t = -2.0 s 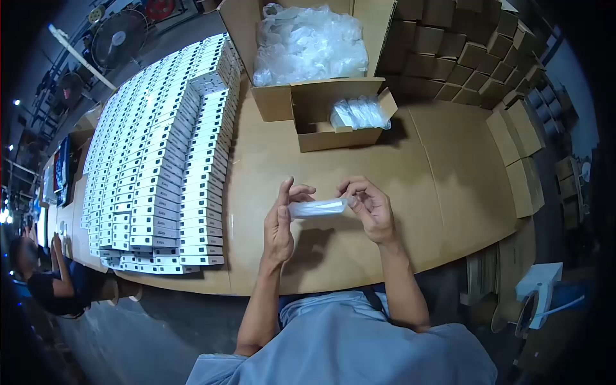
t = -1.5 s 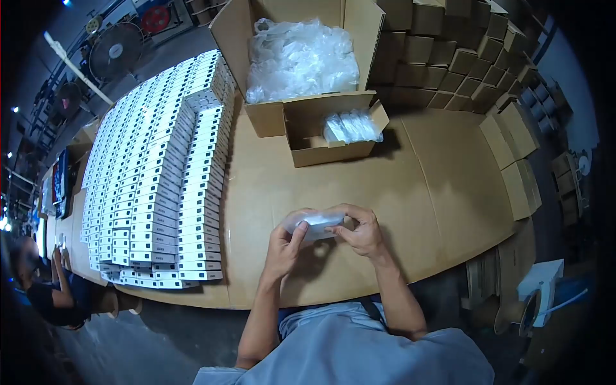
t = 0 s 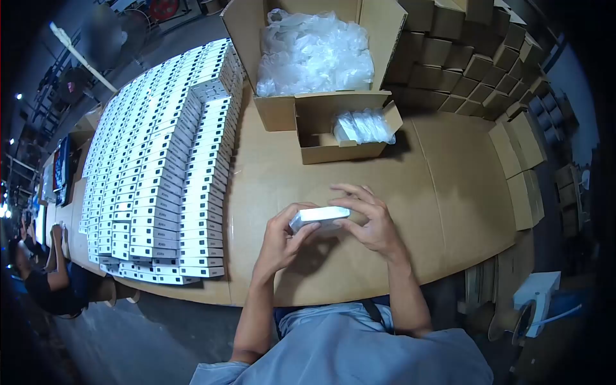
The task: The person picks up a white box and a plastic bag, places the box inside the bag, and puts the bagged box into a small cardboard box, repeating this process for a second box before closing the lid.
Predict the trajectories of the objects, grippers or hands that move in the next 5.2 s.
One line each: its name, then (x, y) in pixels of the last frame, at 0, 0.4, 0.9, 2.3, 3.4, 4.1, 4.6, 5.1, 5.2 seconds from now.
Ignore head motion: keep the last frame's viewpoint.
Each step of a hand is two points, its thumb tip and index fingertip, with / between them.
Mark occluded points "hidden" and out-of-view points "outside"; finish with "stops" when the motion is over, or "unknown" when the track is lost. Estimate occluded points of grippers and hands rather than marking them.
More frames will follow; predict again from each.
white box wrapped in clear plastic: (320, 218) (334, 122) (338, 125) stops
white box with logo: hidden hidden hidden (336, 168) (398, 111) (356, 201) (346, 203) (340, 218) (346, 214)
clear plastic bag: hidden hidden hidden hidden (327, 112) (330, 216) (323, 219) (322, 220) (314, 217)
left hand: (317, 224)/(316, 211) (247, 116)/(237, 99) (200, 79)/(195, 67) (322, 198)/(320, 181) (321, 99)/(318, 97) (281, 203)/(280, 190) (305, 201)/(306, 204) (291, 202)/(299, 212) (282, 198)/(289, 203)
right hand: (339, 217)/(334, 201) (353, 147)/(357, 145) (346, 143)/(351, 132) (346, 183)/(339, 164) (369, 153)/(386, 114) (375, 193)/(358, 198) (344, 228)/(338, 211) (333, 231)/(333, 225) (331, 229)/(335, 223)

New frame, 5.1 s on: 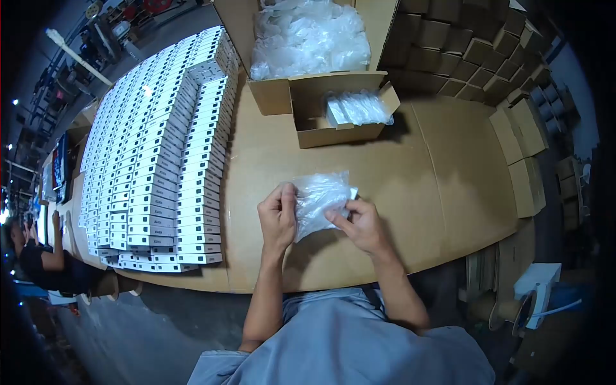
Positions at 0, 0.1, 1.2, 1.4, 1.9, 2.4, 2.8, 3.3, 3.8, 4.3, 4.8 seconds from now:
white box with logo: (337, 200) (343, 196) (349, 194) (351, 196) (364, 192) (379, 162) (359, 171) (343, 189) (323, 196) (321, 199) (325, 204)
clear plastic bag: (319, 202) (310, 200) (325, 204) (327, 212) (327, 191) (334, 210) (333, 212) (337, 215) (324, 213) (321, 197) (325, 203)
left hand: (286, 184)/(295, 195) (278, 180)/(284, 186) (321, 198)/(315, 182) (329, 186)/(328, 164) (315, 191)/(299, 171) (335, 221)/(324, 195) (335, 223)/(324, 201) (332, 214)/(329, 197) (292, 194)/(309, 189) (281, 192)/(295, 171) (317, 209)/(318, 192)
right hand: (331, 213)/(330, 208) (328, 212)/(332, 205) (336, 212)/(344, 209) (340, 213)/(347, 209) (346, 206)/(352, 205) (385, 179)/(413, 147) (364, 186)/(389, 163) (352, 186)/(358, 167) (352, 194)/(352, 186) (350, 203)/(351, 194) (338, 213)/(337, 197)

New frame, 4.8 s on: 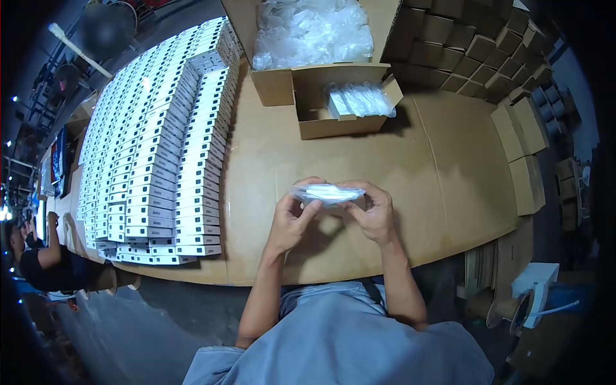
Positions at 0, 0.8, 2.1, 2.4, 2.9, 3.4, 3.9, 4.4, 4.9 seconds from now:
white box with logo: (327, 194) (328, 198) (329, 98) (325, 106) stops
clear plastic bag: (327, 193) (326, 196) (329, 97) (325, 105) stops
white box with logo: hidden hidden hidden hidden (196, 53) (202, 69) (362, 149) (393, 133) (401, 107)
clear plastic bag: hidden hidden hidden hidden hidden hidden hidden (350, 30) (309, 8)
left hand: (319, 199)/(320, 182) (295, 185)/(313, 182) (204, 65)/(197, 61) (191, 50)/(186, 43) (202, 56)/(201, 49) (204, 86)/(196, 74) (348, 168)/(339, 143) (357, 33)/(353, 26) outside/(312, 1)
right hand: (340, 204)/(339, 187) (337, 208)/(334, 192) (331, 108)/(337, 102) (333, 114)/(338, 112) (336, 124)/(340, 112) (320, 140)/(326, 103) (362, 164)/(352, 161) (389, 153)/(383, 141) (385, 130)/(386, 113)

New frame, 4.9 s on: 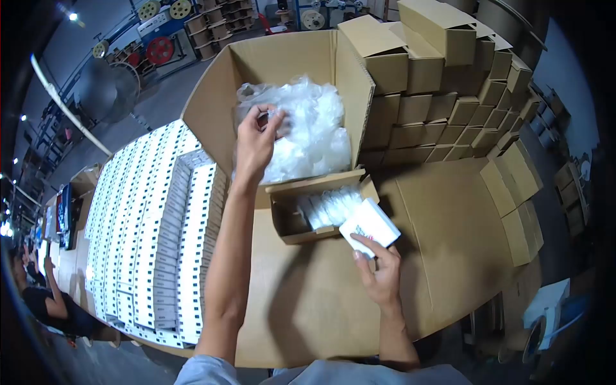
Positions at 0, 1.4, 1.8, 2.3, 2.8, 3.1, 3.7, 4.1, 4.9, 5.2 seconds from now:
white box with logo: (370, 228) (330, 290) (334, 283) (328, 287) (338, 285) (338, 284) (346, 273) (312, 285) (307, 296) (305, 288)
clear plastic bag: (276, 125) (300, 314) (296, 297) (301, 308) (303, 297) (306, 293) (303, 306) (303, 310) stops
left hand: (280, 113)/(279, 114) (298, 314)/(297, 294) (295, 300)/(282, 282) (295, 279)/(290, 275) (280, 295)/(260, 264) (301, 305)/(292, 292) (306, 313)/(297, 294) (306, 313)/(296, 295) (306, 313)/(298, 295) (296, 303)/(299, 292)
right hand: (353, 255)/(355, 237) (312, 320)/(319, 298) (316, 304)/(324, 296) (312, 308)/(318, 301) (323, 302)/(326, 299) (323, 302)/(325, 300) (343, 288)/(367, 256) (313, 291)/(332, 271) (310, 292)/(316, 275) (309, 281)/(311, 271)

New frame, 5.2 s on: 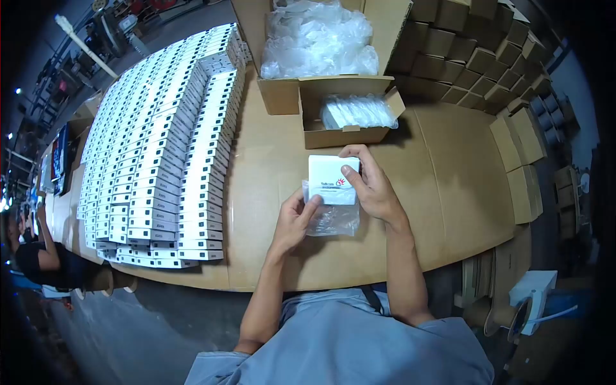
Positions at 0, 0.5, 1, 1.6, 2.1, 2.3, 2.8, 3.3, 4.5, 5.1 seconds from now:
white box with logo: (333, 180) (320, 184) (322, 200) (325, 199) (329, 200) (329, 201) (330, 205) (315, 184) (323, 113) (323, 113)
clear plastic bag: (331, 209) (323, 210) (322, 194) (325, 196) (329, 198) (331, 197) (330, 205) (315, 184) (323, 113) (323, 113)
white box with logo: hidden hidden hidden hidden hidden hidden hidden hidden (206, 55) (217, 76)
left hand: (322, 198)/(323, 189) (301, 186)/(315, 183) (296, 188)/(302, 167) (317, 202)/(317, 186) (305, 191)/(321, 193) (303, 188)/(321, 190) (324, 209)/(324, 195) (305, 184)/(303, 171) (210, 61)/(211, 50) (216, 95)/(210, 83)
right hand: (342, 168)/(342, 159) (347, 193)/(349, 181) (356, 191)/(357, 187) (336, 208)/(338, 191) (364, 184)/(349, 187) (340, 213)/(334, 203) (343, 211)/(338, 195) (336, 185)/(334, 177) (332, 124)/(333, 122) (312, 161)/(314, 137)

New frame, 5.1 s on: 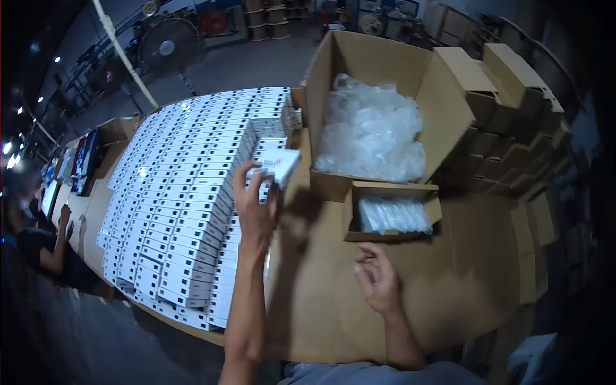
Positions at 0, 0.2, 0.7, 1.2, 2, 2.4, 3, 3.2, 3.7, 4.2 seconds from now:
white box with logo: (275, 167) (344, 241) (424, 258) (435, 244) (370, 285) (377, 284) (381, 295) (373, 296) (395, 289) (386, 289)
clear plastic bag: hidden hidden (353, 144) (362, 127) (353, 313) (354, 311) (354, 315) (348, 298) (368, 288) (362, 307)
left hand: (271, 186)/(268, 174) (334, 264)/(336, 258) (348, 154)/(351, 144) (360, 126)/(351, 127) (351, 315)/(351, 309) (340, 306)/(353, 299) (341, 308)/(342, 296) (319, 280)/(317, 263) (332, 303)/(332, 292) (375, 296)/(357, 293)
right hand: (355, 270)/(360, 247) (359, 274)/(359, 241) (416, 276)/(415, 267) (423, 265)/(423, 254) (358, 309)/(360, 300) (371, 299)/(369, 296) (372, 320)/(371, 306) (368, 311)/(365, 307) (385, 300)/(379, 297) (371, 310)/(375, 304)

